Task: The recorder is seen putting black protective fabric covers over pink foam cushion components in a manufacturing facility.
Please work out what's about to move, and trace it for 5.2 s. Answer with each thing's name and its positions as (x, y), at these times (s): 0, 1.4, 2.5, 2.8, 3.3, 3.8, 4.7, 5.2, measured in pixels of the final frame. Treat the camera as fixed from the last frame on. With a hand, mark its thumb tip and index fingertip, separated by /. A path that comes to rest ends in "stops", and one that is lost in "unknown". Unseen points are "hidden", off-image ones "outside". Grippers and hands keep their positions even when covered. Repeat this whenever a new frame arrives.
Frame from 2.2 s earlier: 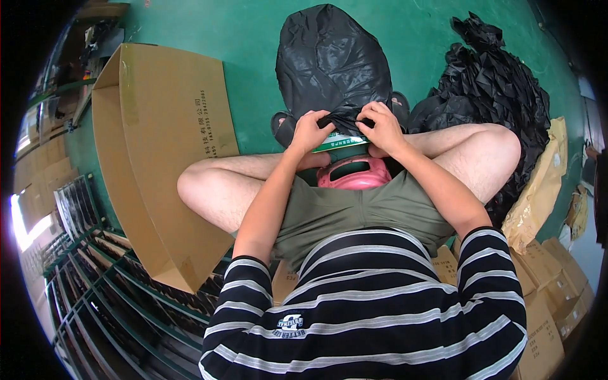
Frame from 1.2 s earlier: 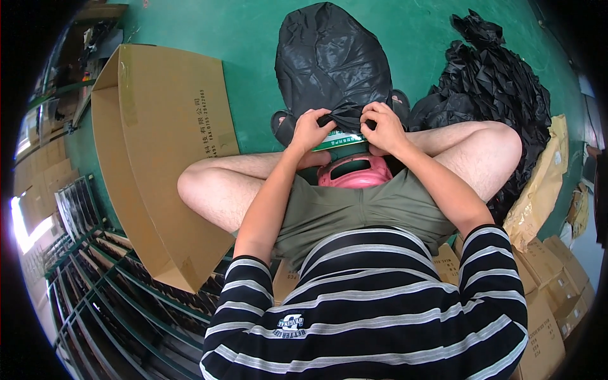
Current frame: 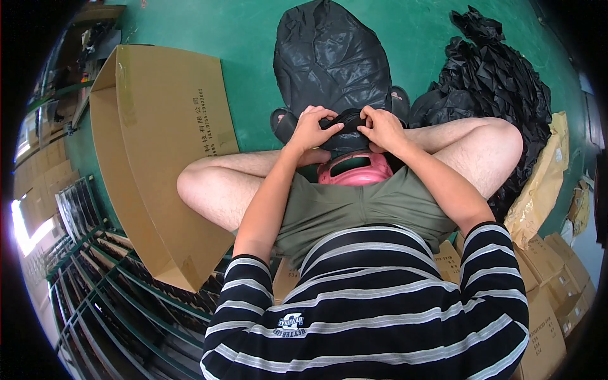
left hand: (340, 127)/(335, 118) (338, 127)/(336, 118) (337, 127)/(336, 118) (338, 127)/(336, 118) (338, 127)/(336, 117) (337, 127)/(336, 117) (338, 130)/(336, 116) (299, 95)/(274, 98)
right hand: (362, 129)/(365, 120) (364, 141)/(369, 137) (358, 139)/(370, 139) (359, 138)/(370, 138) (358, 138)/(370, 138) (358, 135)/(369, 138) (358, 125)/(369, 133) (378, 89)/(399, 89)

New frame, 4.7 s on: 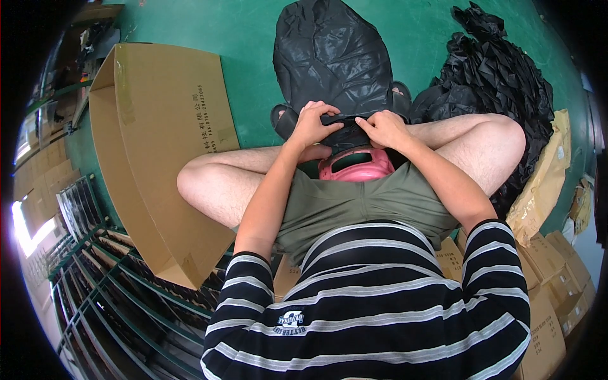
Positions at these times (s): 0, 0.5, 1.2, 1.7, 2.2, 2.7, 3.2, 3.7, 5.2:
black fabric cover: (333, 69) (338, 67) (333, 69) (333, 66) (332, 67) (332, 65) (409, 37) stops
left hand: (340, 126)/(337, 112) (300, 91)/(275, 94) (305, 99)/(285, 102) (310, 104)/(278, 84) (349, 64)/(333, 37) (354, 108)/(335, 80) (353, 132)/(333, 96) (347, 129)/(329, 95) unknown
right hand: (359, 121)/(370, 129) (380, 85)/(401, 85) (381, 96)/(399, 85) (340, 92)/(352, 61) (349, 120)/(359, 87) (338, 63)/(344, 40) (353, 121)/(361, 89) (549, 137)/(546, 129) (554, 181)/(557, 181)

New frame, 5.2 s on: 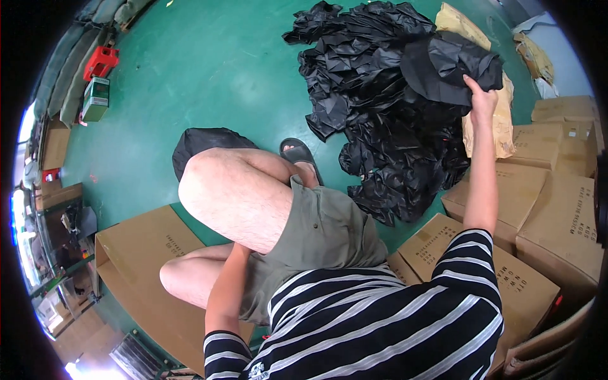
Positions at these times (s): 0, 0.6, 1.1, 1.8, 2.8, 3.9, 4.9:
black fabric cover: hidden hidden hidden hidden hidden outside (139, 143)
black fabric cover: (448, 68) (437, 100) (437, 100) (437, 100) hidden hidden hidden
black fabric cover: (380, 201) (380, 201) (374, 196) (391, 172) (386, 94) hidden hidden
right hand: (463, 78)/(468, 73) (425, 133)/(433, 139) (378, 189)/(379, 197) (425, 148)/(422, 157) (376, 158)/(373, 161) unknown

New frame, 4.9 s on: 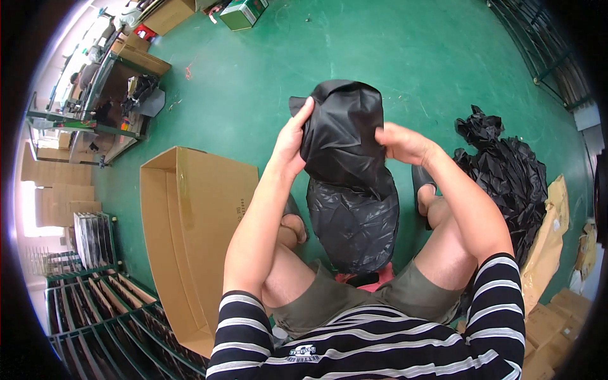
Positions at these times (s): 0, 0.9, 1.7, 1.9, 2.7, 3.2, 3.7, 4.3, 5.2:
black fabric cover: (344, 133) (382, 130) (350, 118) (362, 159) (383, 183) (362, 171) (372, 189) (374, 215) (371, 221)
left hand: (308, 98)/(331, 103) (294, 116)/(255, 105) (331, 125)/(317, 96) (335, 125)/(344, 115) (350, 165)/(359, 158) (308, 133)/(326, 129) (332, 162)/(360, 161) (350, 175)/(375, 186) (357, 184)/(372, 187)
right hand: (377, 140)/(353, 133) (428, 99)/(405, 101) (399, 109)/(350, 110) (380, 120)/(372, 111) (404, 124)/(389, 132) (421, 118)/(403, 129) (424, 169)/(426, 164) (442, 185)/(425, 173) (413, 211)/(384, 189)

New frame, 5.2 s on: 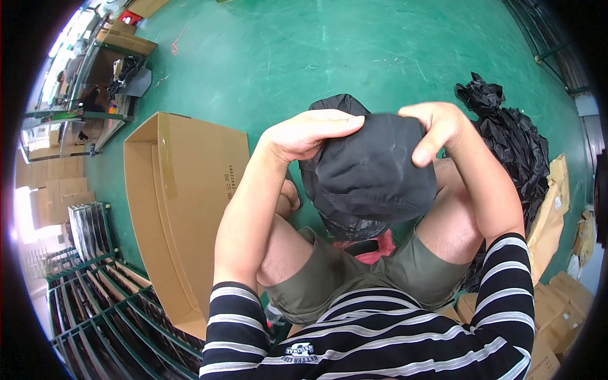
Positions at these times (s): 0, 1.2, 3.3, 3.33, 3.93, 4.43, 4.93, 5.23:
black fabric cover: (372, 169) (413, 108) (403, 101) (402, 100) (354, 159) (360, 199) (358, 324) (365, 291)
left hand: (354, 125)/(372, 131) (379, 128)/(385, 112) (346, 110)/(372, 87) (338, 113)/(366, 87) (292, 116)/(329, 113) (292, 168)/(304, 174) (320, 212)/(320, 258) (306, 277)/(300, 280)
right hand: (422, 156)/(386, 133) (444, 79)/(427, 69) (448, 34)/(437, 40) (449, 34)/(437, 40) (418, 145)/(410, 145) (444, 195)/(412, 192) (399, 319)/(414, 310) (409, 278)/(397, 284)

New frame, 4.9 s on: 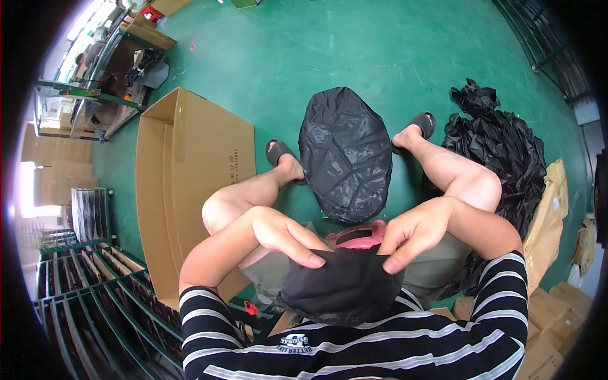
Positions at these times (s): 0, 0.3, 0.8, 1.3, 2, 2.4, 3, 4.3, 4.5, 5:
black fabric cover: (342, 285) (350, 254) (335, 176) (342, 155) (342, 156) (343, 157) (341, 158) (341, 155) stops
left hand: (308, 174)/(307, 223) (291, 239)/(285, 243) (280, 152)/(287, 154) (304, 111)/(311, 115) (305, 140)/(299, 146) (304, 171)/(306, 178) (307, 172)/(299, 161) unknown
right hand: (384, 270)/(402, 267) (394, 234)/(383, 248) (367, 137)/(371, 145) (354, 93)/(350, 97) (386, 138)/(392, 129) (388, 162)/(394, 147) (382, 151)/(381, 132) (348, 198)/(359, 172) (350, 198)/(361, 173) (344, 191)/(355, 167)

